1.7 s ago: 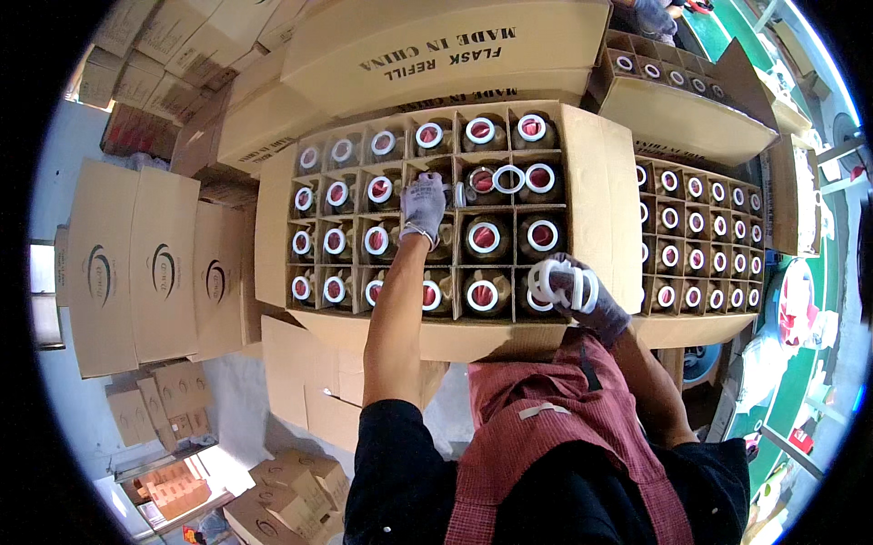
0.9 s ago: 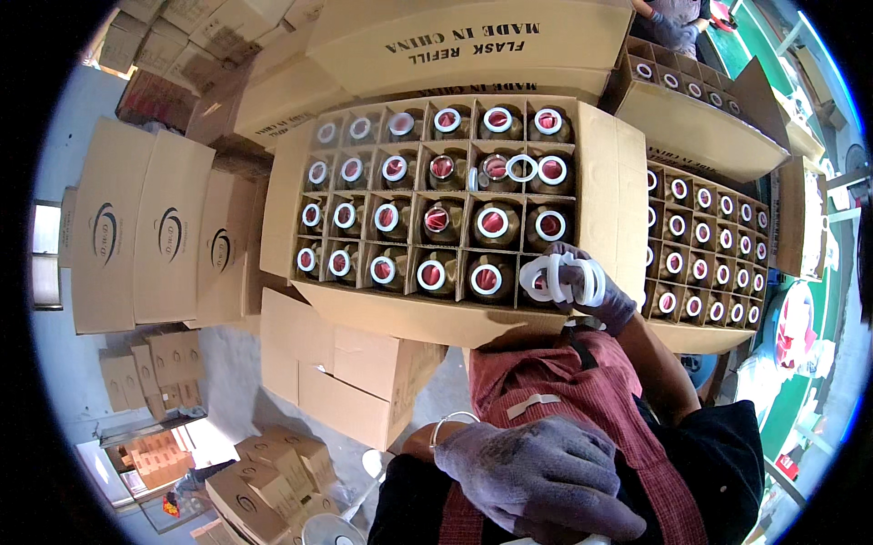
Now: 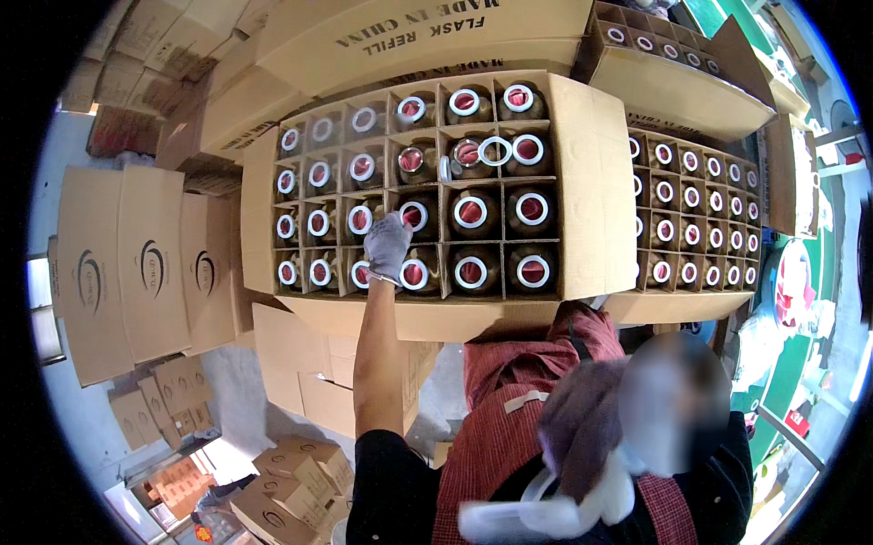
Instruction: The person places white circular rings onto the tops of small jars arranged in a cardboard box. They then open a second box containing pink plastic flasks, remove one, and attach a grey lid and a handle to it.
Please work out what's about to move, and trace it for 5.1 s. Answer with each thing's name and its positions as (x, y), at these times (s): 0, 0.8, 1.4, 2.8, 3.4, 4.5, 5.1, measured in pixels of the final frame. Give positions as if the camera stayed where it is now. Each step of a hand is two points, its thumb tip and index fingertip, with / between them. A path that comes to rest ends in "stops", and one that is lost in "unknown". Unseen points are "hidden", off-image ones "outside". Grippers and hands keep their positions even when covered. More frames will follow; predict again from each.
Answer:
bunch of white rings: (566, 504) (465, 310) (444, 314) (645, 303) (690, 294) hidden hidden
white plastic ring: (495, 150) (495, 150) (495, 150) (473, 151) hidden hidden hidden
white plastic ring: (445, 169) (445, 169) (452, 166) (403, 160) (403, 160) hidden hidden
left hand: (408, 220)/(398, 221) (421, 163)/(421, 158) (450, 164)/(441, 164) (463, 171)/(459, 157) (493, 157)/(467, 137) (608, 334)/(596, 312) (596, 413)/(586, 408)
right hand: (660, 458)/(591, 473) (460, 299)/(456, 266) (436, 301)/(447, 299) (630, 311)/(630, 301) (677, 302)/(680, 285) (814, 210)/(816, 210) (700, 283)/(694, 270)

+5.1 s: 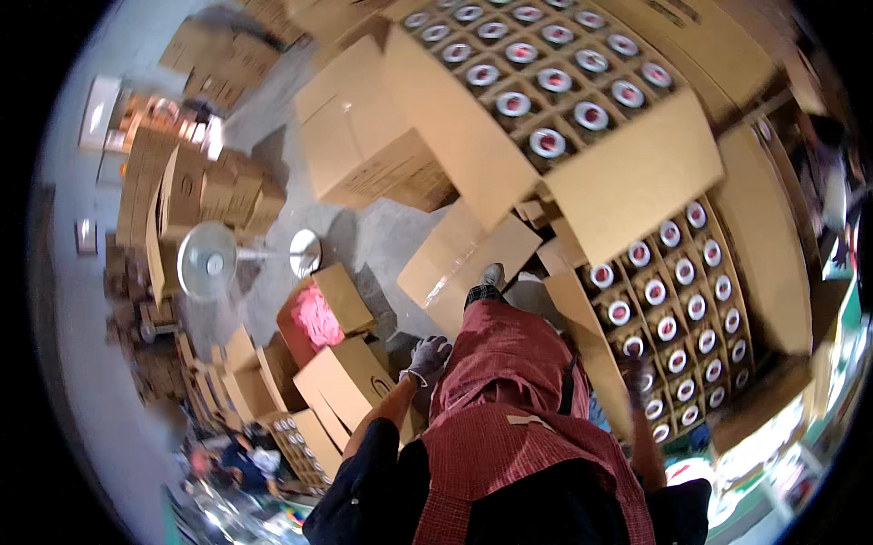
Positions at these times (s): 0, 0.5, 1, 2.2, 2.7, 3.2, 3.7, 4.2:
closed cardboard box: (362, 129) (362, 129) (367, 133) (431, 243) (431, 243) (431, 243) hidden hidden
cardboard box of pink flasks: hidden hidden hidden (409, 144) (397, 148) (374, 193) (393, 219) (439, 271)
left hand: (446, 355)/(445, 343) (355, 225)/(346, 222) (331, 205)/(340, 212) (383, 200)/(378, 206) (346, 186)/(353, 185) (316, 270)/(322, 269) (394, 316)/(402, 321) (445, 309)/(433, 292)
right hand: (627, 360)/(633, 347) (452, 184)/(458, 173) (423, 112)/(427, 107) (452, 122)/(463, 109) (438, 107)/(439, 106) (424, 174)/(425, 173) (479, 210)/(486, 209) (519, 280)/(530, 254)

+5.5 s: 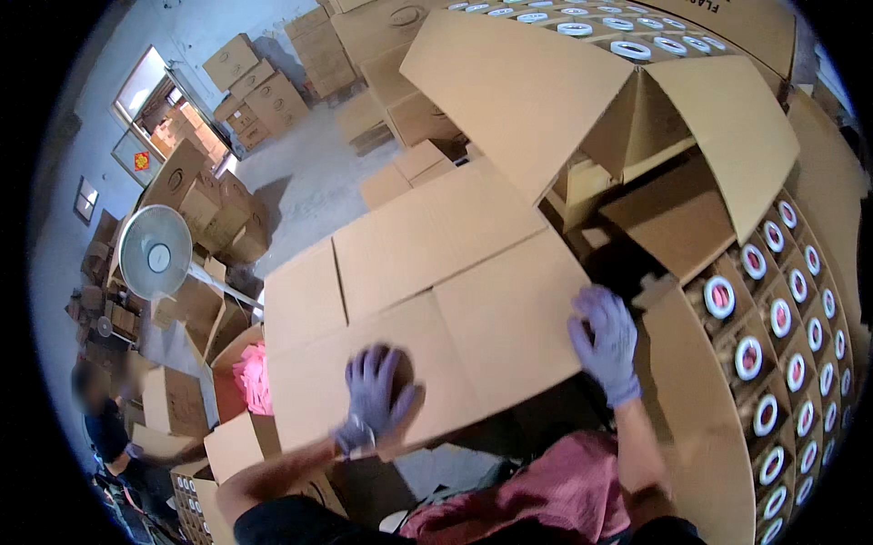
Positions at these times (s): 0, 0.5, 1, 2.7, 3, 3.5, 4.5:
cardboard box of pink flasks: (423, 307) (390, 388) (390, 429) (404, 343) (386, 348) (369, 408) (417, 379)
left hand: (406, 381)/(392, 347) (388, 395)/(373, 379) (447, 436)/(477, 420) (366, 455)/(359, 436) (352, 471)/(345, 454) (340, 493)/(331, 479) (320, 335)/(325, 316)
right hand: (575, 325)/(583, 304) (431, 440)/(427, 384) (430, 508)/(456, 496) (448, 465)/(466, 457) (516, 400)/(516, 371) (551, 405)/(549, 383) (603, 161)/(570, 138)

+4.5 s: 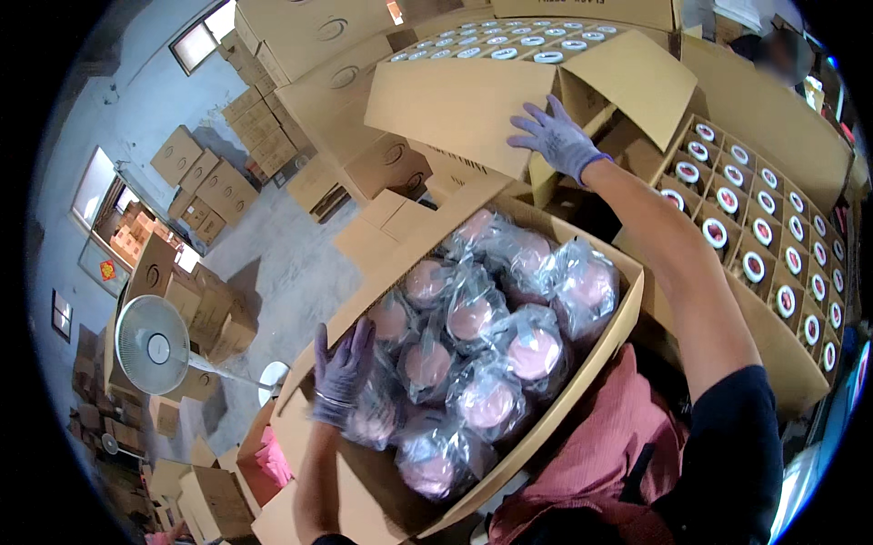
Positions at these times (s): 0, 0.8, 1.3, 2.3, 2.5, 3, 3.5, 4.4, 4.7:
cardboard box of pink flasks: (464, 354) (440, 368) (470, 363) (468, 344) stops
clear plastic bag: (442, 455) (442, 455) (442, 455) (664, 368) (738, 443) (757, 444) (757, 444) hidden hidden
pink plastic flask: (434, 466) (434, 466) (434, 466) (463, 474) (458, 469) (665, 460) (736, 484) (679, 480) (681, 479)
round grey lid: hidden hidden hidden hidden hidden (730, 416) (747, 451) (698, 439) (699, 441)
left hand: (366, 349)/(368, 328) (295, 321)/(290, 314) (318, 440)/(328, 429) (450, 432)/(443, 397) (429, 446)/(426, 405) (538, 483)/(525, 453) (597, 428)/(604, 413) (670, 402)/(683, 399) (667, 423)/(675, 426)
right hand: (546, 145)/(517, 137) (510, 193)/(493, 166) (572, 361)/(597, 320) (703, 401)/(711, 382) (734, 471)/(746, 457) (782, 459)/(788, 430) (783, 439)/(787, 402) (683, 454)/(692, 421) (702, 438)/(710, 411)

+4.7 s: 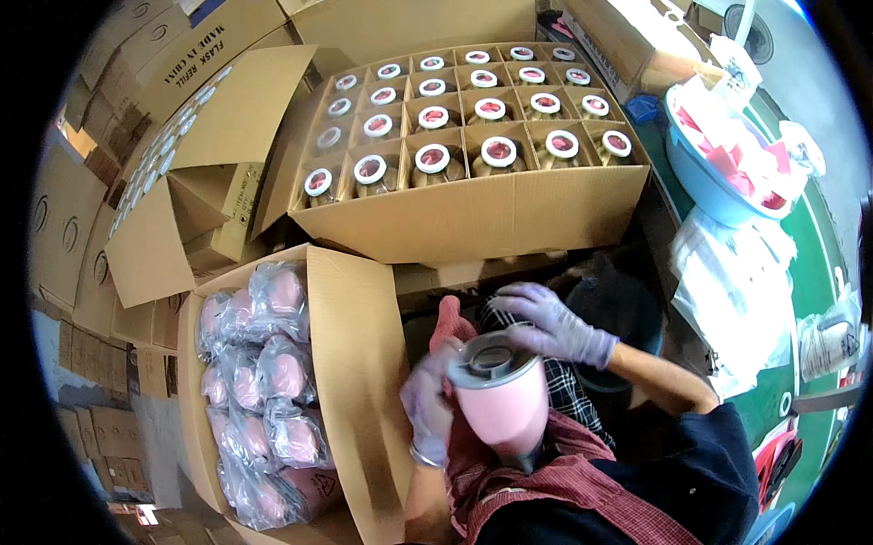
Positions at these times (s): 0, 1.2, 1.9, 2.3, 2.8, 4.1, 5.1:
round grey lid: (492, 358) (496, 354) (499, 357) (485, 345) (487, 350) (437, 280) (419, 169)
left hand: (454, 363)/(473, 353) (418, 373)/(444, 352) (457, 367)/(466, 344) (473, 381)/(479, 340) (477, 374)/(474, 348) (455, 325)/(416, 285) (499, 366)/(500, 340)
right hand: (515, 340)/(497, 314) (539, 346)/(528, 295) (531, 384)/(499, 329) (515, 364)/(500, 324) (512, 349)/(494, 333) (451, 300)/(437, 245) (592, 151)/(592, 143)

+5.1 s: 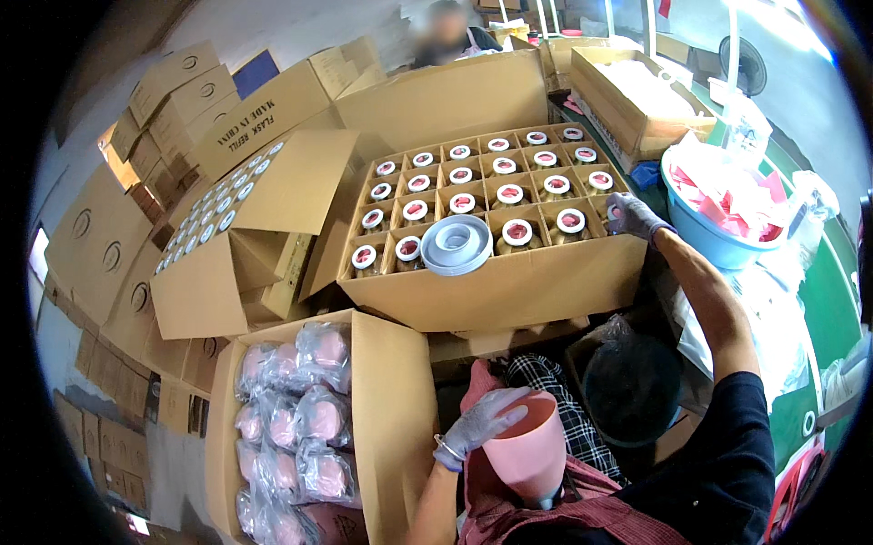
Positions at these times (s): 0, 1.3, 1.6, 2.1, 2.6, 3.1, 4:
round grey lid: (456, 245) (456, 245) (456, 245) (456, 245) (433, 258) (447, 337) (511, 423)
silvered glass flask liner: (615, 217) (488, 398) (514, 420) (518, 424) (497, 422) (497, 422) hidden
left hand: (525, 415)/(528, 393) (498, 396)/(502, 365) (519, 423)/(500, 417) (509, 435)/(510, 426) (465, 349)/(466, 330) (437, 364)/(447, 343) (517, 448)/(503, 417)
right hand: (609, 221)/(609, 212) (541, 366)/(530, 345) (530, 375)/(521, 359) (508, 325)/(500, 309) (445, 273)/(422, 246) (462, 361)/(462, 313) (508, 421)/(485, 414)

